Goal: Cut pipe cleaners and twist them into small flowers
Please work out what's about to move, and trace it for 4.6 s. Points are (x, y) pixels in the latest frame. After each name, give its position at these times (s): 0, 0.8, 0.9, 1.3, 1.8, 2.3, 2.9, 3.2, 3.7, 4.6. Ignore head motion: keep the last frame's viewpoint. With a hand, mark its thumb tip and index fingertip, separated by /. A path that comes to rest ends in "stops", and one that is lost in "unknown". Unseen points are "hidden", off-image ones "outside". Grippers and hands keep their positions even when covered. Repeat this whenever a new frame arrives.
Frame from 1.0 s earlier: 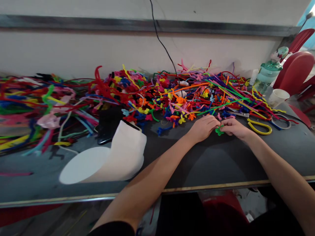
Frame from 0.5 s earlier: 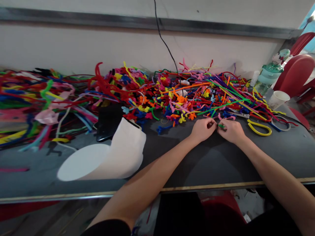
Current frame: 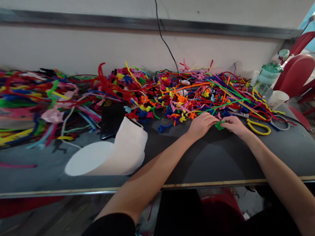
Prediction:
small green pipe cleaner flower: (219, 125) (221, 126) (222, 123) (219, 118) (219, 119) (219, 119) (215, 117) (215, 119) (218, 121) (217, 118)
right hand: (219, 125)/(221, 126) (219, 127)/(219, 128) (219, 125)/(220, 127) (218, 121)/(220, 123) (218, 121)/(219, 123) (218, 121)/(218, 123) (218, 119)/(220, 127) (220, 117)/(217, 118) (220, 121)/(214, 120) (219, 124)/(215, 116)

